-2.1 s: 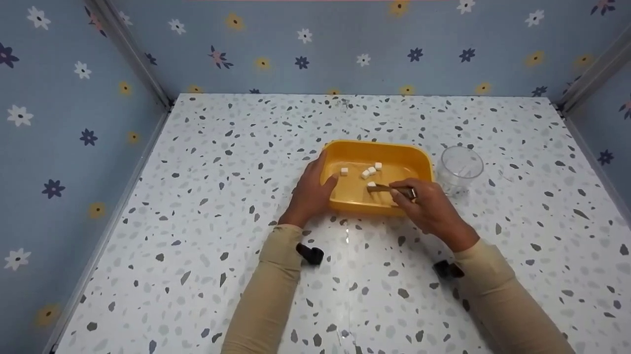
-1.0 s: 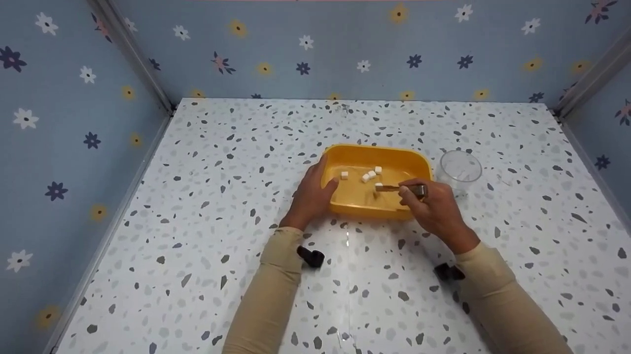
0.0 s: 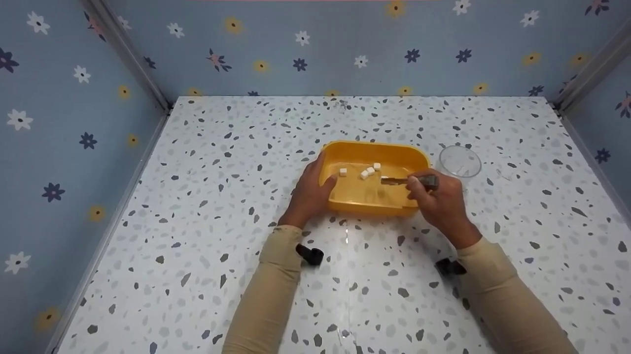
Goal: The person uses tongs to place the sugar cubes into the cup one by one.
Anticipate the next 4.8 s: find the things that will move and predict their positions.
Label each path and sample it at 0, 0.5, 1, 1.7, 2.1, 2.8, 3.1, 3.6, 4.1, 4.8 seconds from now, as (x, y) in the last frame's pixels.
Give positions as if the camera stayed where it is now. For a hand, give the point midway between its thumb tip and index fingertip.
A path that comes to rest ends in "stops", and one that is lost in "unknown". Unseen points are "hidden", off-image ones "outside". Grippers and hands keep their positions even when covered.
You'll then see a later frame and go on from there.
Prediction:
metal tongs: (407, 182) (412, 180) (422, 175) (436, 169) (442, 167) (466, 159) (478, 155) (486, 155) stops
white sugar cube: (385, 179) (387, 177) (394, 173) (403, 164) (405, 163) (425, 155) (438, 151) (446, 150) (451, 150) (453, 153)
right hand: (402, 176) (407, 174) (418, 168) (434, 160) (442, 157) (466, 149) (478, 145) (485, 144) stops

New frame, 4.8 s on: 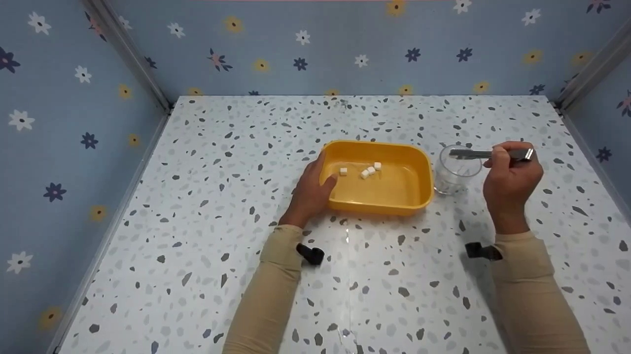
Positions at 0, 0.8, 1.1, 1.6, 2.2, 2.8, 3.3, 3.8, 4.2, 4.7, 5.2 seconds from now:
metal tongs: (490, 154) (478, 160) (474, 162) (471, 164) (471, 163) (480, 157) (475, 156) (473, 156) (457, 161) (435, 166) (417, 168)
right hand: (490, 144) (477, 149) (474, 152) (468, 154) (470, 154) (482, 147) (475, 147) (472, 148) (457, 152) (435, 159) (414, 162)

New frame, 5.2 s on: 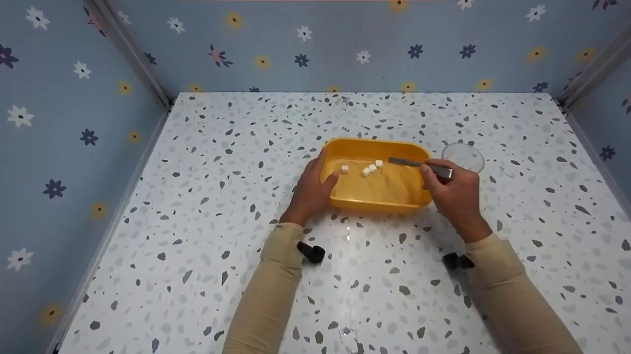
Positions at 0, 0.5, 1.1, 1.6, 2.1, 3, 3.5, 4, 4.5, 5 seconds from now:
metal tongs: (419, 166) (413, 167) (404, 166) (401, 165) (399, 166) (402, 167) (403, 168) (406, 168) (412, 167) (414, 168)
white sugar cube: (379, 163) (379, 163) (379, 163) (379, 163) (380, 164) (388, 162) (387, 164) (389, 165) stops
right hand: (416, 160) (409, 163) (400, 160) (397, 159) (394, 160) (396, 162) (396, 164) (401, 162) (407, 160) (410, 160)

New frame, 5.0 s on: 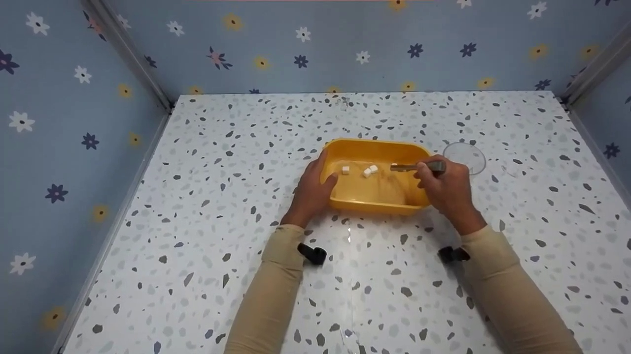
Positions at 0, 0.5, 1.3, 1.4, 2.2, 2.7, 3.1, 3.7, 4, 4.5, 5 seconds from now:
metal tongs: (415, 168) (417, 169) (414, 173) (414, 173) (424, 168) (434, 163) (439, 162) (440, 163) (445, 164) (457, 164) (474, 160)
white sugar cube: (394, 165) (396, 167) (393, 171) (394, 171) (401, 164) (410, 159) (413, 157) (416, 158) (420, 158) (430, 156) (446, 150)
right hand: (411, 160) (413, 162) (411, 165) (410, 164) (420, 160) (431, 155) (435, 153) (436, 154) (442, 156) (454, 156) (473, 152)

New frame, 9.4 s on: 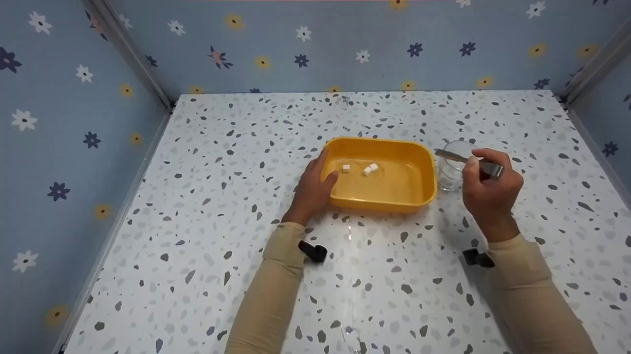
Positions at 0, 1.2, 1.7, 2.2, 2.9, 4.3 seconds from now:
metal tongs: (467, 161) (427, 172) (423, 174) (412, 173) (405, 170) (395, 165)
right hand: (468, 151) (425, 168) (419, 170) (409, 168) (402, 164) (388, 159)

